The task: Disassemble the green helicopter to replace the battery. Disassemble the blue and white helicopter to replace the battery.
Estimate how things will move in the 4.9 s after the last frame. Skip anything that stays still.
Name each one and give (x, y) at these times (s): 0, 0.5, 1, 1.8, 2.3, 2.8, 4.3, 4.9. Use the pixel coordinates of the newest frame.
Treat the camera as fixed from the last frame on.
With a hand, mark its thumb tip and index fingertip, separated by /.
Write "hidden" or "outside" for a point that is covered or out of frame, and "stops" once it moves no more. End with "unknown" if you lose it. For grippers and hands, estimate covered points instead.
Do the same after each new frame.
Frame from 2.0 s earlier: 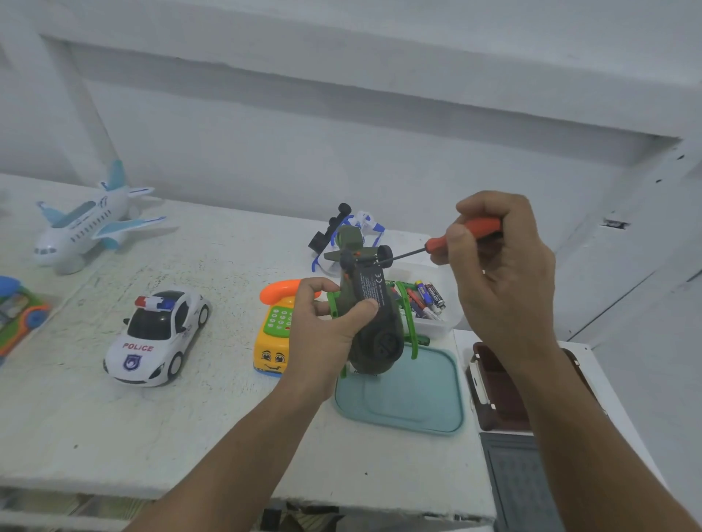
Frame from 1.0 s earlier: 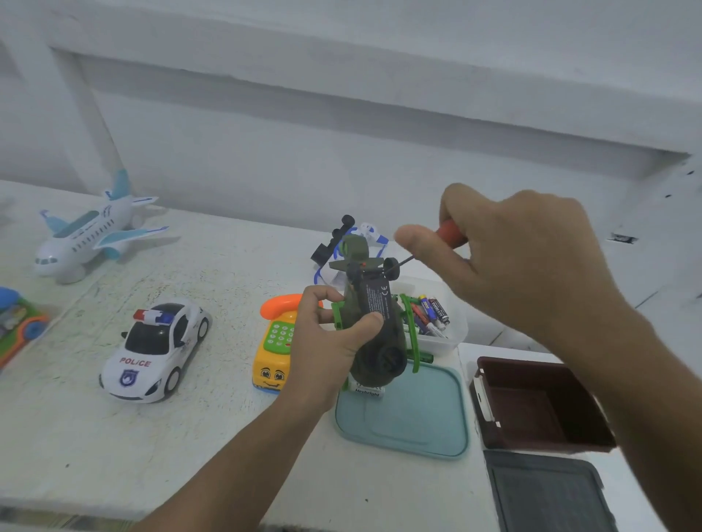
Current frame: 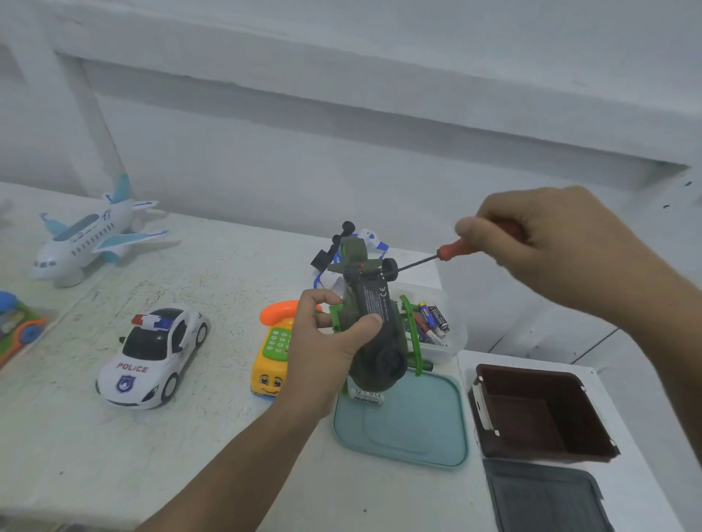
green toy helicopter: (373, 327) (350, 308) (358, 315) (349, 285) (313, 198) (257, 203) (218, 243) (221, 243)
red-handled screwdriver: (450, 251) (422, 458) (410, 470) (414, 477) stops
blue and white toy helicopter: (360, 240) (360, 240) (360, 240) (360, 240) (360, 240) (360, 240) (360, 240) (318, 231)
left hand: (382, 315)/(348, 299) (357, 299)/(321, 291) (357, 308)/(329, 300) (336, 255)/(326, 262) (261, 205)/(283, 200) (220, 196)/(199, 183) (205, 237)/(170, 240) (309, 237)/(301, 242)
right hand: (458, 216)/(482, 253) (432, 464)/(447, 452) (428, 490)/(430, 482) (358, 278)/(360, 244) (299, 193)/(336, 177) (265, 193)/(239, 190) (255, 225)/(261, 228) (347, 231)/(357, 241)

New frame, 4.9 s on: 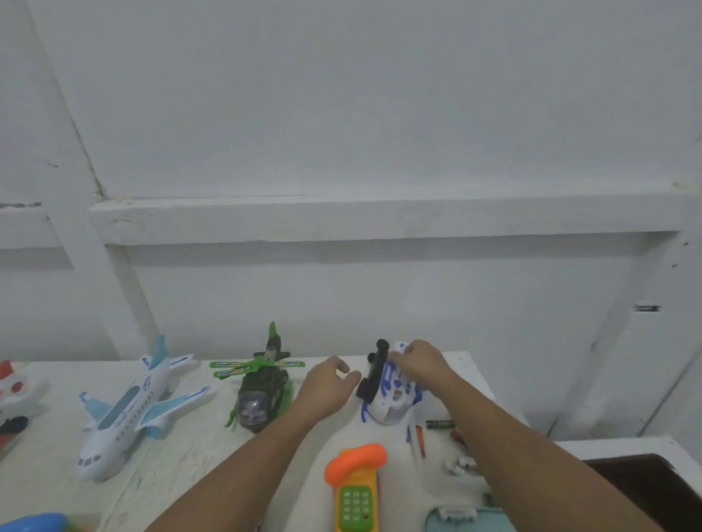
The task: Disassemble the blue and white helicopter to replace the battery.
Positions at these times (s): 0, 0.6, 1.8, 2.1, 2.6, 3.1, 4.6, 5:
blue and white toy helicopter: (389, 389) (385, 368) (475, 514) outside outside outside outside outside
left hand: (356, 369)/(347, 375) (361, 358)/(370, 356) (469, 518)/(442, 486) outside outside outside outside outside
right hand: (390, 354)/(403, 364) (378, 345)/(391, 338) outside outside outside outside outside outside

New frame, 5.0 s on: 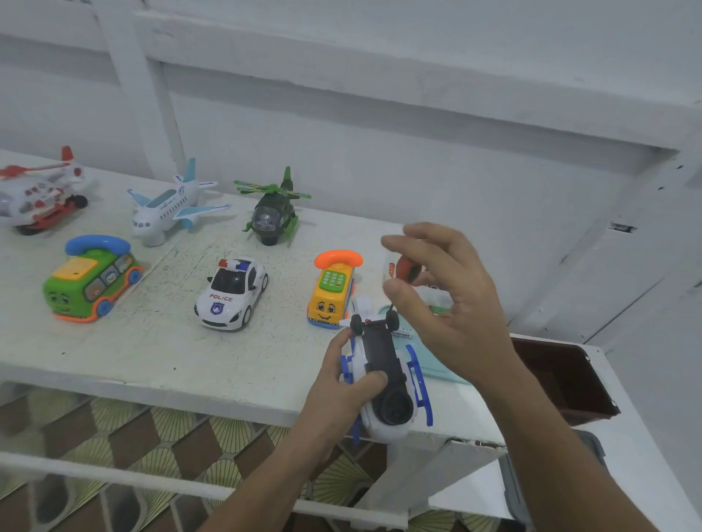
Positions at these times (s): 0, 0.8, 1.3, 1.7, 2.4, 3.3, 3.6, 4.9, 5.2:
red-handled screwdriver: (404, 275) (406, 279) (437, 285) (430, 288) (431, 271) (495, 177) (502, 148) (515, 202) (488, 209)
blue and white toy helicopter: (383, 375) (382, 375) (384, 376) (384, 374) (386, 373) (428, 247) (435, 215) (425, 229) (427, 225)
gold AA battery: hidden hidden hidden hidden hidden (433, 222) (442, 189) (486, 233) (486, 233)
green AA battery: hidden hidden hidden hidden hidden (444, 218) (453, 185) (445, 214) (449, 208)
left hand: (382, 374)/(362, 327) (381, 374)/(360, 328) (387, 377)/(363, 328) (385, 375)/(361, 332) (368, 321)/(375, 312) (418, 227)/(438, 191) (424, 194)/(436, 160) (417, 211)/(416, 184) (416, 208)/(415, 180)
right hand: (392, 278)/(384, 241) (416, 274)/(402, 228) (416, 292)/(457, 239) (415, 297)/(444, 251) (413, 284)/(431, 233) (473, 187)/(523, 138) (478, 160)/(526, 117) (494, 208)/(535, 178) (466, 219)/(512, 192)

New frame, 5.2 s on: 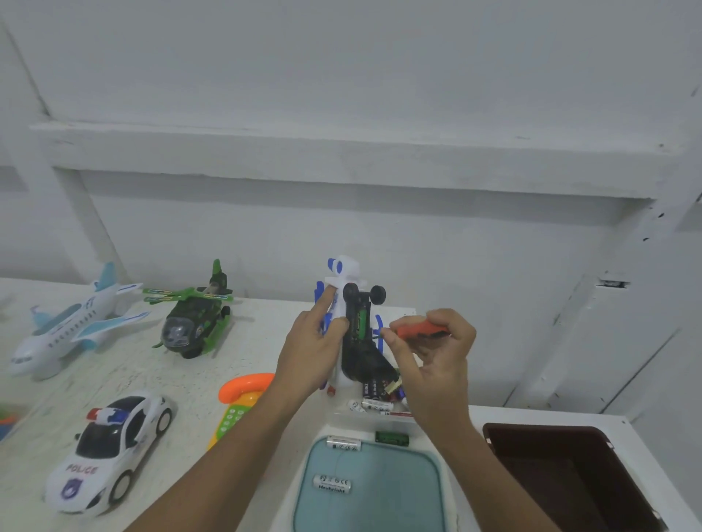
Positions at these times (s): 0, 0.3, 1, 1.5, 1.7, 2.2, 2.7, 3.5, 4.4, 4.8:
red-handled screwdriver: (406, 330) (387, 341) (413, 361) (418, 322) (413, 331) (437, 304) (402, 305) (418, 281) (439, 298) (437, 407)
blue and white toy helicopter: (355, 332) (351, 326) (352, 322) (361, 332) (359, 336) (353, 333) (355, 334) (352, 337) (346, 325) (314, 308)
green AA battery: (363, 325) (360, 319) (366, 318) (375, 343) (380, 355) (403, 389) stops
green AA battery: hidden hidden hidden hidden hidden hidden (358, 323) (366, 349) (416, 401) (416, 401)
left hand: (338, 314)/(336, 278) (334, 310)/(329, 278) (336, 303)/(327, 274) (350, 321)/(353, 281) (348, 323)/(352, 281) (338, 319)/(340, 277) (334, 316)/(332, 279) (336, 318)/(337, 284) (332, 308)/(329, 273) (295, 301)/(284, 273)
right hand: (390, 335)/(429, 312) (385, 348)/(392, 333) (410, 368)/(415, 375) (413, 323)/(428, 309) (410, 332)/(416, 317) (438, 304)/(459, 282) (394, 307)/(406, 288) (412, 279)/(424, 259) (439, 295)/(459, 285) (442, 418)/(473, 413)

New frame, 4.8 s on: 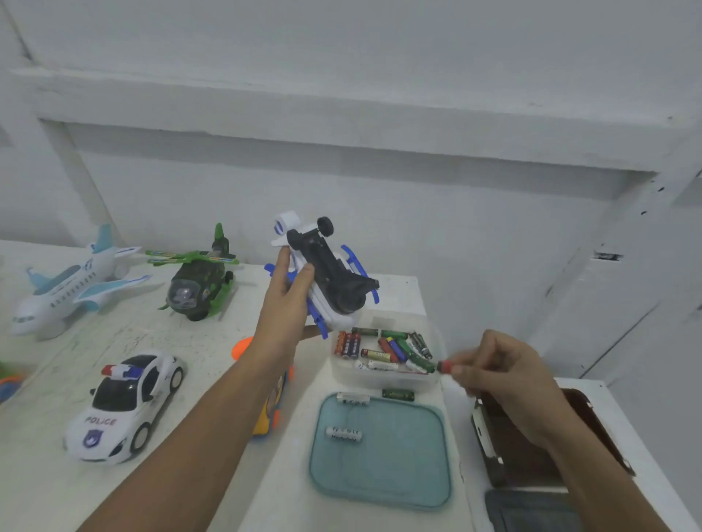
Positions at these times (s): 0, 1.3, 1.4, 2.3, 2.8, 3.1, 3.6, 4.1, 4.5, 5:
red-handled screwdriver: (448, 366) (353, 517) stops
blue and white toy helicopter: (327, 272) (304, 315) (306, 315) (323, 319) (330, 322) (333, 322) (320, 313) (304, 306) (307, 313) (321, 317)
white AA battery: (344, 434) (344, 434) (336, 435) (325, 310) (333, 320) (337, 318) (318, 302) (305, 298) (308, 303) hidden
white AA battery: (353, 399) (353, 399) (353, 399) (353, 399) (353, 399) (353, 399) (353, 399) (369, 374) (383, 351) (325, 303)
left hand: (308, 264)/(297, 237) (292, 298)/(280, 263) (293, 300)/(282, 263) (306, 305)/(302, 263) (315, 308)/(309, 267) (317, 305)/(305, 266) (303, 303)/(295, 264) (291, 296)/(278, 262) (293, 303)/(285, 266) (305, 307)/(298, 263)
right hand: (452, 376)/(483, 371) (345, 437)/(332, 416) (331, 437)/(315, 415) (320, 305)/(324, 306) (325, 298)/(330, 292) (325, 291)/(338, 261) (375, 277)/(368, 287) (356, 448)/(331, 415) (376, 347)/(377, 341) (322, 297)/(326, 291)

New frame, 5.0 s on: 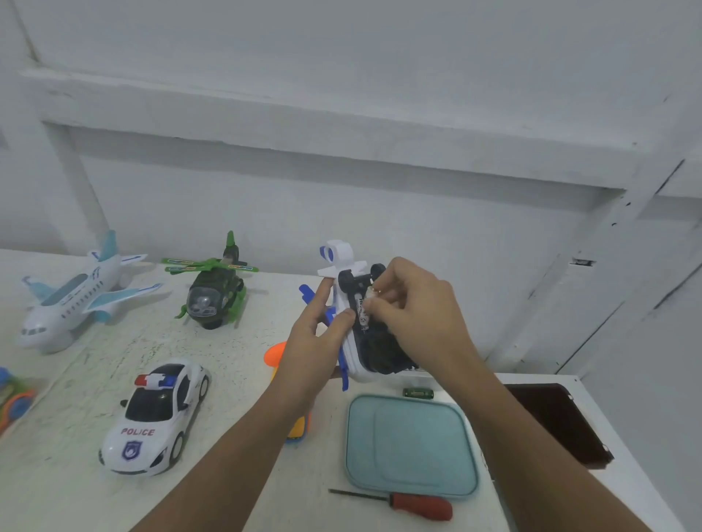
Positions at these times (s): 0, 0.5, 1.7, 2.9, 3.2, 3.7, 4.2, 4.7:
blue and white toy helicopter: (364, 318) (365, 321) (362, 332) (372, 335) (361, 329) (364, 328) (373, 336) (366, 328)
white AA battery: (366, 305) (364, 316) (357, 321) (368, 326) (359, 322) (360, 322) (370, 325) (364, 317)
green AA battery: (418, 393) (418, 393) hidden (389, 319) (379, 329) (377, 323) (379, 317) (371, 308)
left hand: (348, 309)/(341, 268) (350, 312)/(337, 271) (350, 322)/(354, 291) (358, 323)/(351, 287) (347, 321)/(335, 287) (350, 319)/(326, 281) (356, 325)/(342, 288) (351, 316)/(336, 286)
right hand: (371, 299)/(376, 294) (372, 312)/(376, 300) (413, 393)/(398, 377) (397, 304)/(406, 298) (396, 323)/(397, 316) (388, 327)/(399, 335) (375, 336)/(401, 317) (381, 314)/(389, 291)

